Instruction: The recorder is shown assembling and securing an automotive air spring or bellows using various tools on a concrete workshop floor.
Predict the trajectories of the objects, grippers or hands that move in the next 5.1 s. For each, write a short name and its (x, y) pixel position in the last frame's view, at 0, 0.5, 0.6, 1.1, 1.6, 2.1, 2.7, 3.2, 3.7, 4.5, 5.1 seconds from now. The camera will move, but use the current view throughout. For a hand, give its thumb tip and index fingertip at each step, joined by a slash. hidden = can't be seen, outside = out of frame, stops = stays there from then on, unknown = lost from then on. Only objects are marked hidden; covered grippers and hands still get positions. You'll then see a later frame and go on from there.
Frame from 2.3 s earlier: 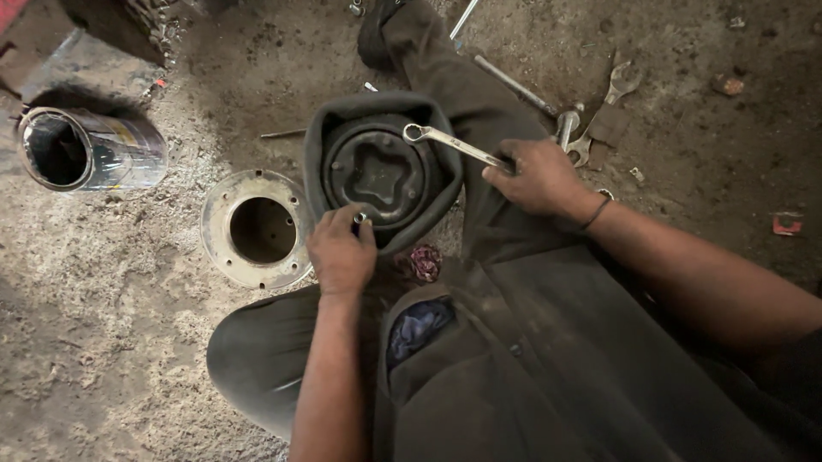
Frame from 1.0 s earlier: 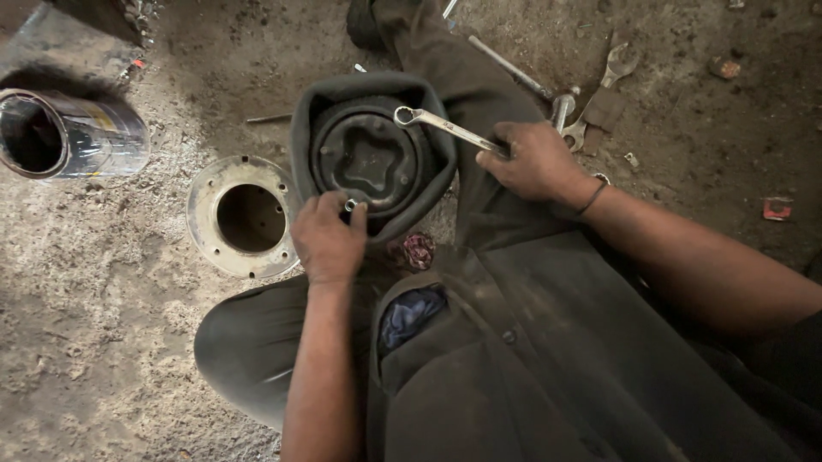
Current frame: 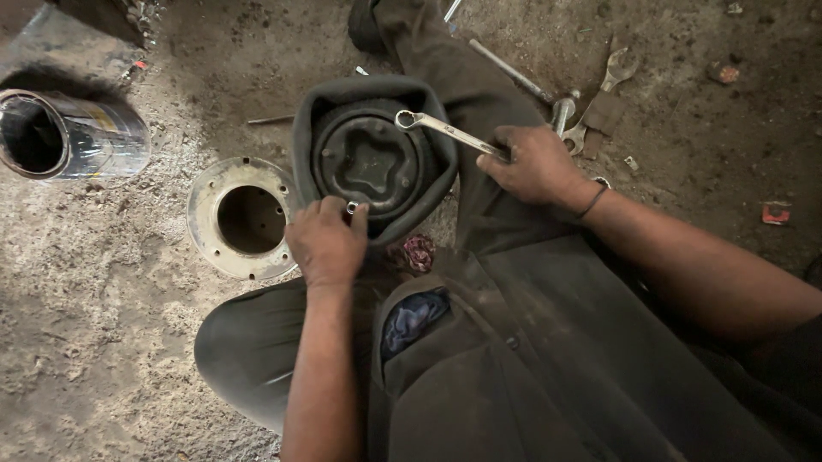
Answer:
silver ring spanner: (479, 145) (477, 145) (478, 145) (434, 223) (437, 222) (442, 235) (438, 244) (428, 230) (442, 225) (441, 191) (441, 196)
black rubber air spring: (374, 160) (372, 161) (373, 162) (372, 167) (374, 162) (370, 160) (369, 165) (368, 162) (378, 158) (355, 117) (354, 106)
small metal threaded fitting: (352, 208) (350, 211) (349, 213) (333, 223) (327, 222) (318, 224) (295, 134) stops
left hand: (365, 211)/(344, 202) (353, 216)/(353, 199) (356, 220)/(349, 193) (336, 218)/(342, 192) (343, 210)/(351, 197) (343, 210)/(350, 195) (319, 197)/(289, 202) (316, 189)/(292, 191) (319, 149)/(296, 147) (295, 149)/(281, 154) (365, 152)/(355, 149)
right hand: (480, 161)/(500, 152) (480, 162)/(497, 148) (480, 163)/(499, 151) (438, 227)/(443, 216) (436, 227)/(438, 214) (447, 254)/(429, 225) (451, 255)/(435, 262) (437, 251)/(414, 245) (457, 242)/(447, 247) (460, 211)/(445, 219) (453, 200)/(433, 215)

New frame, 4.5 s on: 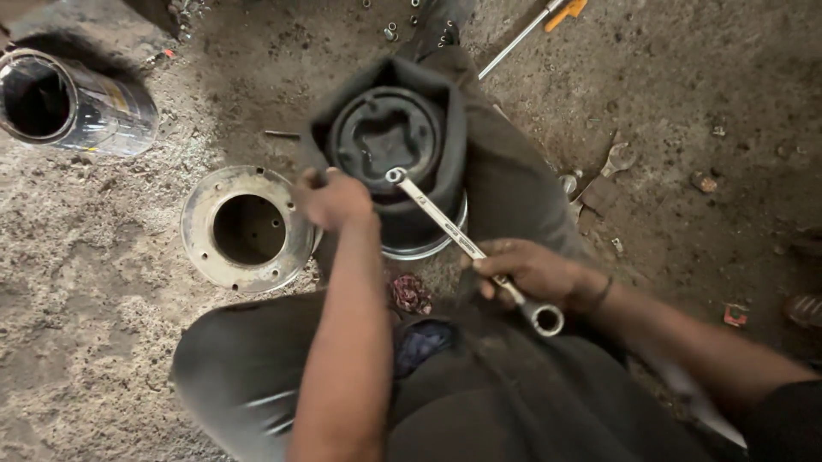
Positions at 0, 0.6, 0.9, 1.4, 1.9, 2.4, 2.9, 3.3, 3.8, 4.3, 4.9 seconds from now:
silver ring spanner: (464, 243) (469, 248) (461, 246) (391, 207) (410, 14) outside (340, 165) (327, 140) (317, 131) (342, 186) (316, 167)
black rubber air spring: (390, 154) (401, 147) (397, 143) (384, 148) (357, 134) (360, 155) (350, 225) (342, 226) (353, 231) (356, 238) (373, 237)
left hand: (328, 169)/(312, 170) (400, 190)/(390, 185) (448, 206)/(412, 185) (432, 167)/(419, 143) (446, 89)/(416, 70) (444, 80)/(415, 76) (418, 189)/(405, 191) (411, 185)/(387, 181) (413, 188)/(396, 191) (421, 212)/(406, 208) (421, 214)/(399, 210)
right hand: (478, 265)/(461, 269) (481, 256)/(457, 264) (507, 281)/(473, 252) (376, 237)/(367, 230) outside outside (330, 107)/(340, 105) (305, 55)/(300, 48) (281, 53)/(286, 51) (311, 113)/(306, 110) (258, 77)/(248, 73)

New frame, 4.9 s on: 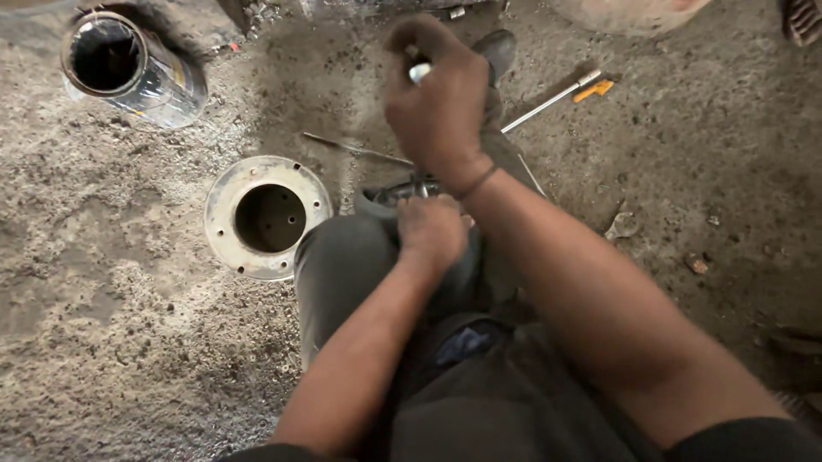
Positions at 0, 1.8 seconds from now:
silver ring spanner: (420, 139) (419, 92)
right hand: (400, 46)/(394, 40) (386, 5)/(407, 19)

